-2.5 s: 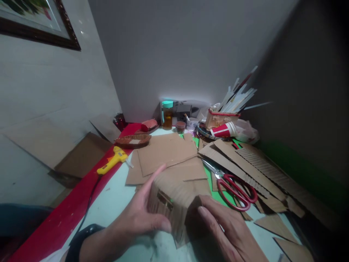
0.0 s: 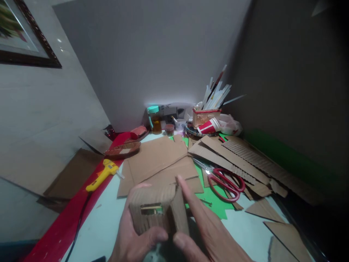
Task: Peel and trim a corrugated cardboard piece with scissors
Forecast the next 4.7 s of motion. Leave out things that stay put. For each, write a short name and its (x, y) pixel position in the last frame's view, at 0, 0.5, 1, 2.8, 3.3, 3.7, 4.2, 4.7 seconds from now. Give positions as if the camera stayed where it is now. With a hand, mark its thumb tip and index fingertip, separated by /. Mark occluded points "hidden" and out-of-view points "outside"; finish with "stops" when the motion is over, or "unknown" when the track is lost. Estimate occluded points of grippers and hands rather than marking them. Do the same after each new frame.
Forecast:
cardboard wall piece with cross-framed windows: (153, 207) (168, 206) (169, 206) (184, 215) (191, 215) (189, 213) (190, 217) (201, 216)
flat rectangular cardboard panel: (180, 211) (192, 201) (202, 209) (216, 237) (216, 233) (215, 230) (226, 238) (230, 232)
left hand: (169, 221)/(145, 183) (170, 207)/(153, 183) (169, 208)/(161, 179) (187, 227)/(170, 191) (157, 227)/(172, 210) (189, 239)/(181, 193) (184, 226)/(177, 174) (182, 217)/(177, 177)
right hand: (176, 233)/(179, 177) (182, 216)/(188, 174) (186, 233)/(198, 171) (208, 190)/(180, 188) unknown

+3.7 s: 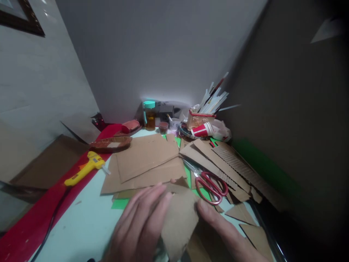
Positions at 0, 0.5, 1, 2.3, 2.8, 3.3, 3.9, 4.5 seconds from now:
cardboard wall piece with cross-framed windows: (178, 220) (178, 223) (189, 221) (182, 186) (185, 191) (183, 190) (183, 221) (177, 221)
flat rectangular cardboard panel: (201, 237) (207, 241) (211, 234) (193, 243) (186, 243) (170, 247) stops
left hand: (176, 246)/(172, 199) (171, 231)/(169, 178) (169, 221)/(169, 180) (158, 190)/(161, 192) (160, 190)/(165, 199) (162, 192)/(165, 188) (162, 200)/(170, 201) (160, 204)/(168, 205)
right hand: (198, 201)/(173, 183) (187, 191)/(170, 198) (190, 188)/(173, 196) (191, 195)/(177, 194) (183, 196)/(174, 194) (190, 194)/(180, 179) (200, 221)/(186, 224) (193, 231)/(179, 226)

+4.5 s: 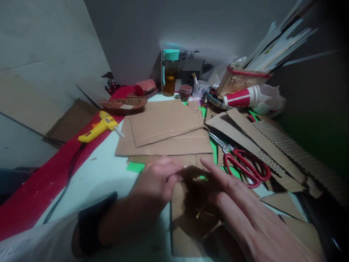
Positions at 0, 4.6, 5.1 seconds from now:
left hand: (179, 175)/(188, 178) (81, 144)/(92, 134) (87, 143)/(94, 131)

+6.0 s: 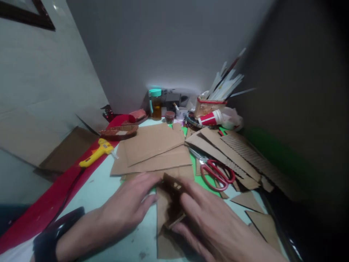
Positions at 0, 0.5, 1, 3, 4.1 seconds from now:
cardboard wall piece with cross-framed windows: (174, 198) (196, 181) (209, 160) (299, 194) (173, 193)
flat rectangular cardboard panel: (166, 226) (173, 217) (170, 229) hidden outside
left hand: (156, 194)/(163, 180) (157, 193)/(166, 179) (156, 196)/(159, 191) unknown
right hand: (178, 225)/(174, 205) (197, 203)/(196, 192) (222, 178)/(227, 184) unknown

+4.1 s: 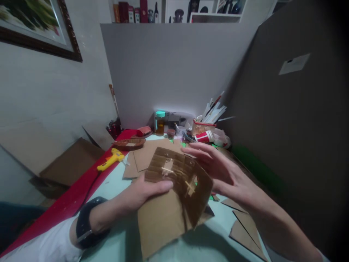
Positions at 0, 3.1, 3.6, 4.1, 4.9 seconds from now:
cardboard wall piece with cross-framed windows: (179, 180) hidden (190, 176) (191, 185) (191, 185)
flat rectangular cardboard panel: (164, 222) hidden hidden hidden (203, 148)
long corrugated cardboard strip: (243, 171) (243, 171) (243, 171) (234, 161) (238, 159)

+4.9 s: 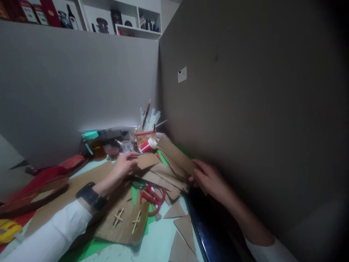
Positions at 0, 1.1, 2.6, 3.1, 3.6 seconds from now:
long corrugated cardboard strip: (177, 160) outside (61, 248) (106, 216) (153, 188)
long cardboard strip with torn end: hidden (159, 180) (169, 164) (178, 159) (171, 175)
left hand: (140, 154)/(140, 153) (75, 198)/(76, 207) (78, 226)/(79, 233) (112, 205)/(113, 197) (146, 166)/(148, 166)
right hand: (191, 168)/(187, 162) (132, 222)/(123, 211) (168, 177)/(167, 171) (180, 169)/(182, 168) (186, 185)/(180, 184)

